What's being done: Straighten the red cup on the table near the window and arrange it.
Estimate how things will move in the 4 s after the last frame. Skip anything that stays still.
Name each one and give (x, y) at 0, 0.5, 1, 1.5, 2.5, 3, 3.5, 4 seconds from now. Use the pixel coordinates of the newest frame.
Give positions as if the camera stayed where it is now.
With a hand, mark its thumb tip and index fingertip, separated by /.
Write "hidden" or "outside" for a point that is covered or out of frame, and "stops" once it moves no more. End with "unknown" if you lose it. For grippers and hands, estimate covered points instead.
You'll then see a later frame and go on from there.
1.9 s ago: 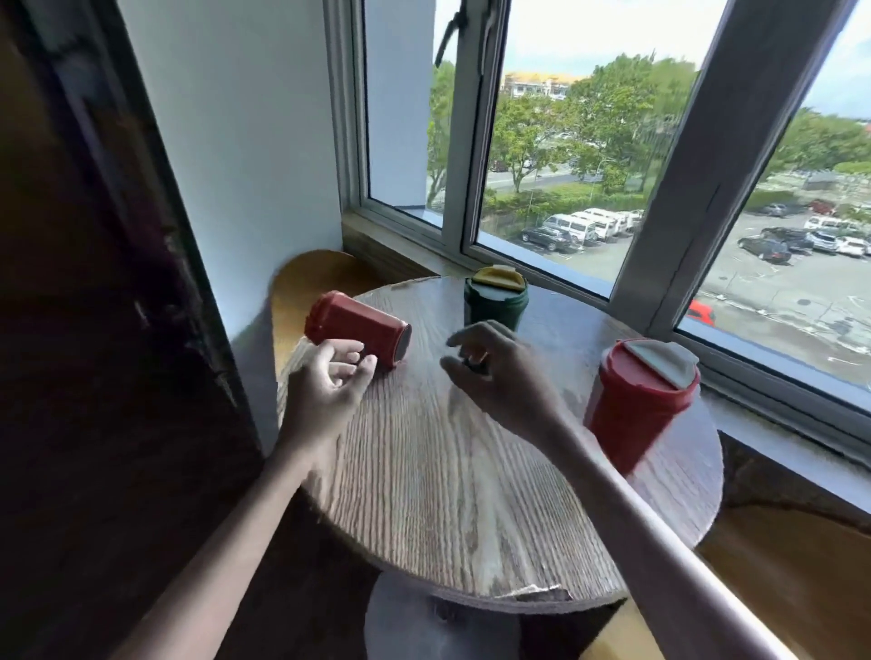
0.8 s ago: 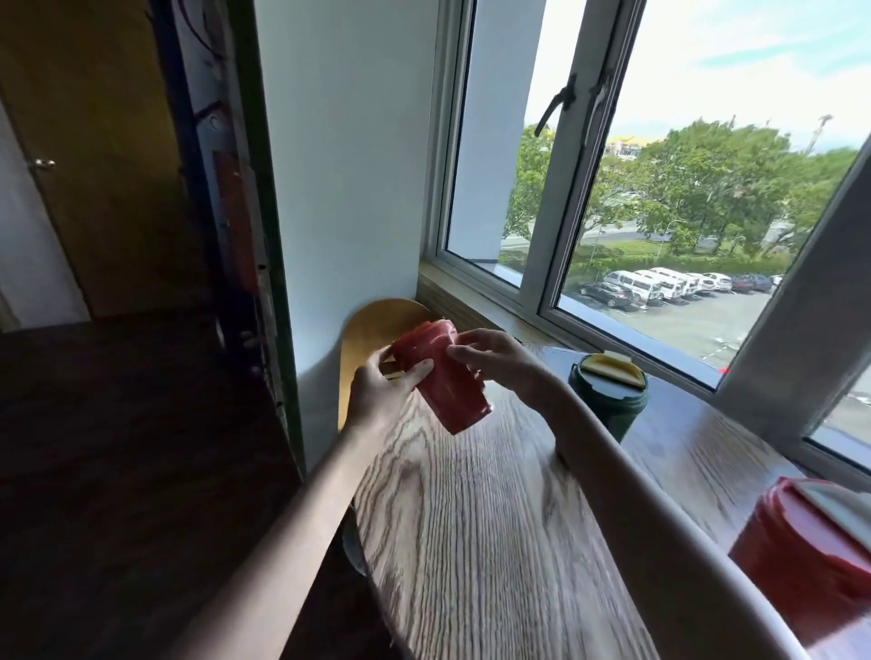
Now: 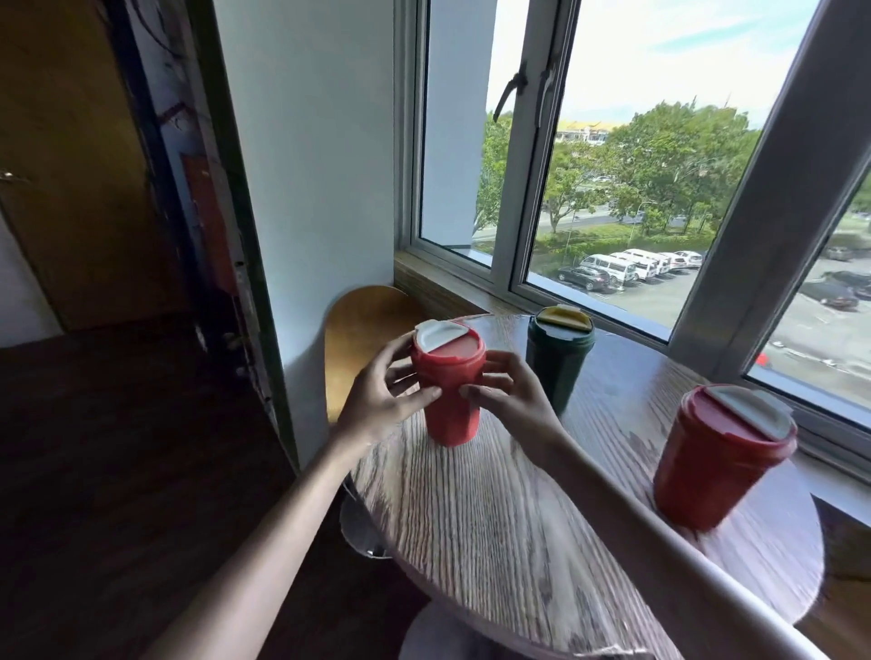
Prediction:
red cup with white flip lid: (450, 382) (462, 389) (463, 389) (502, 378) (514, 387) stops
red cup with white flip lid: (720, 456) (720, 456) (720, 456) (654, 417) (595, 406) stops
left hand: (442, 392)/(421, 336) (457, 415)/(432, 369) (478, 424)/(445, 383) (521, 411)/(479, 366) (528, 433)/(491, 381) stops
right hand: (461, 393)/(477, 362) (504, 427)/(523, 398) (704, 476)/(805, 478) (624, 432)/(695, 413) (574, 450)/(615, 411) unknown

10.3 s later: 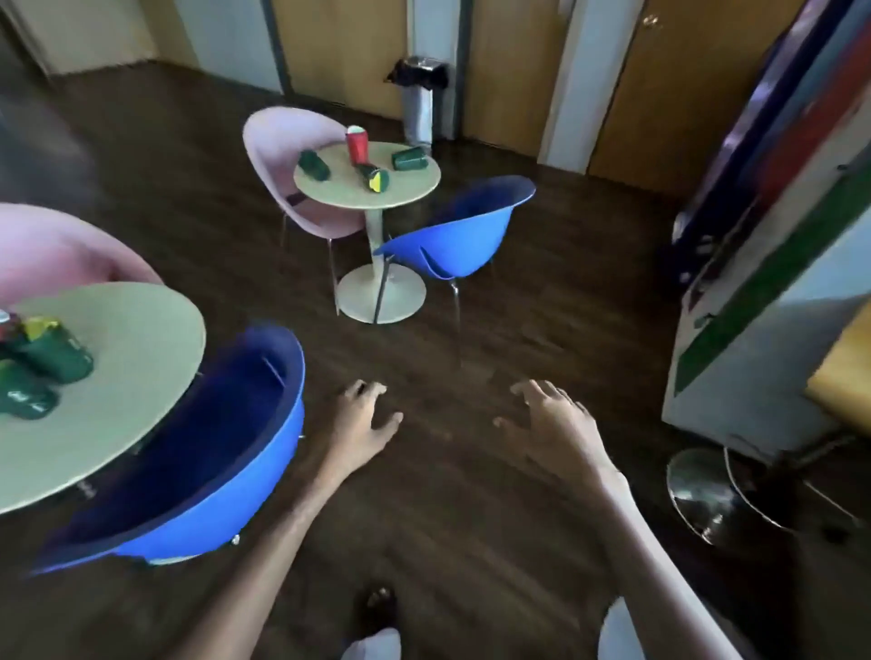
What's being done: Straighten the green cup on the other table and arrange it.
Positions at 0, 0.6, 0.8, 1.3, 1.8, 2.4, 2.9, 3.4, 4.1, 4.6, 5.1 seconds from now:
green cup with yellow flip lid: (313, 165) (313, 165) (313, 165) (313, 165) (313, 165) (313, 165) (314, 162) (315, 139) (321, 148) stops
left hand: (397, 419)/(380, 403) (356, 291)/(344, 282) (370, 251)/(357, 248) (359, 195)/(348, 192) (327, 150)/(318, 149) (314, 155)/(306, 166) (311, 161)/(307, 172) (312, 144)/(305, 143) (319, 157)/(312, 151) (356, 170)/(354, 165) (371, 173)/(368, 160)
right hand: (495, 420)/(512, 386) (414, 279)/(428, 262) (422, 242)/(432, 228) (398, 183)/(402, 175) (358, 146)/(364, 139) (330, 151)/(335, 157) (321, 160)/(322, 164) (321, 146)/(324, 143) (326, 160)/(331, 155) (372, 152)/(370, 149) (382, 162)/(379, 159)

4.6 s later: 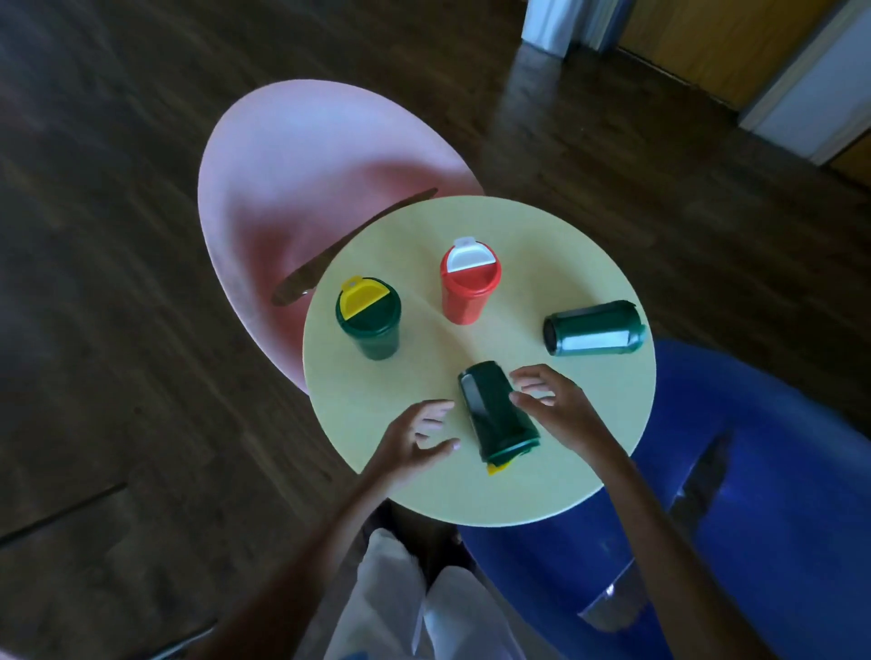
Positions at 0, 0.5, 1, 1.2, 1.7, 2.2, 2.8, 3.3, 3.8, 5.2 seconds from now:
green cup with yellow flip lid: (498, 414) (505, 408) (523, 384) (511, 386) (510, 382) stops
green cup with yellow flip lid: (593, 329) (593, 329) (593, 329) (593, 329) (593, 329) (593, 329) (602, 319) (656, 270) (632, 317) (621, 324)
left hand: (459, 444)/(453, 404) (500, 464)/(496, 414) (507, 389)/(501, 356) (498, 400)/(494, 361) (493, 395)/(485, 360) (563, 312)/(557, 299) (579, 330)/(576, 308) (632, 292)/(624, 259) (595, 346)/(602, 306) (364, 337)/(374, 270)
right hand: (511, 395)/(509, 378) (536, 430)/(528, 410) (557, 375)/(549, 357) (545, 385)/(535, 364) (540, 383)/(533, 359) (616, 361)/(614, 357) (619, 323)/(614, 330) (649, 290)/(686, 270) (619, 353)/(657, 313) (492, 406)/(535, 335)

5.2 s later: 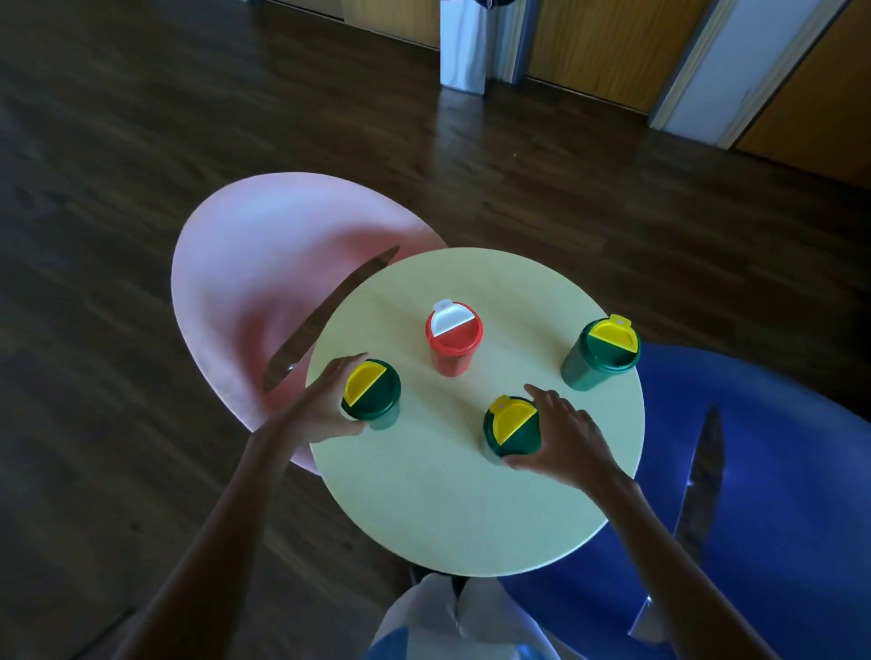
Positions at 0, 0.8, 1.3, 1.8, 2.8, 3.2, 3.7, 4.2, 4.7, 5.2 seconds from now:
green cup with yellow flip lid: (372, 393) (388, 404) (461, 399) (456, 401) (461, 392) stops
green cup with yellow flip lid: (512, 429) (511, 427) (521, 410) stops
green cup with yellow flip lid: (602, 352) (602, 352) (602, 352) (602, 352) (602, 352) (602, 352) (602, 352) (593, 352) (566, 340) (526, 340)
red cup with white flip lid: (453, 337) (453, 337) (453, 337) (453, 337) (453, 337) (453, 337) (453, 337) (458, 330) (469, 325) (480, 330)
left hand: (369, 418)/(364, 351) (394, 436)/(378, 371) (470, 428)/(447, 370) (470, 438)/(438, 369) (467, 424)/(448, 364) (466, 423)/(446, 364) (462, 368)/(435, 320) (470, 357)/(450, 302) (481, 350)/(464, 294) (491, 355)/(476, 301)
right hand: (504, 458)/(527, 381) (504, 463)/(526, 394) (506, 439)/(544, 379) (508, 444)/(549, 376) (504, 429)/(549, 383) (503, 425)/(550, 384) (577, 367)/(614, 328) (589, 371)/(604, 314) (561, 362)/(573, 304) (519, 368)/(529, 307)

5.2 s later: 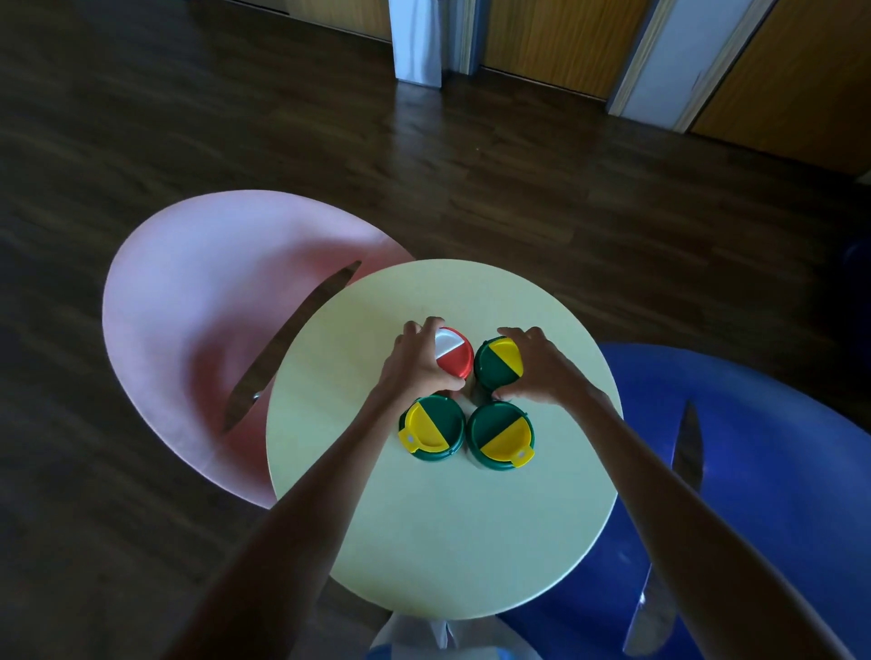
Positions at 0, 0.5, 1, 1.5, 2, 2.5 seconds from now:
left hand: (462, 384)/(443, 326) (463, 388)/(438, 330) (457, 379)/(429, 333) (438, 469)/(410, 409) (441, 467)/(401, 405) (443, 467)/(403, 406)
right hand: (493, 395)/(500, 328) (490, 395)/(500, 332) (497, 380)/(522, 328) (482, 471)/(519, 422) (487, 473)/(524, 415) (488, 470)/(524, 415)

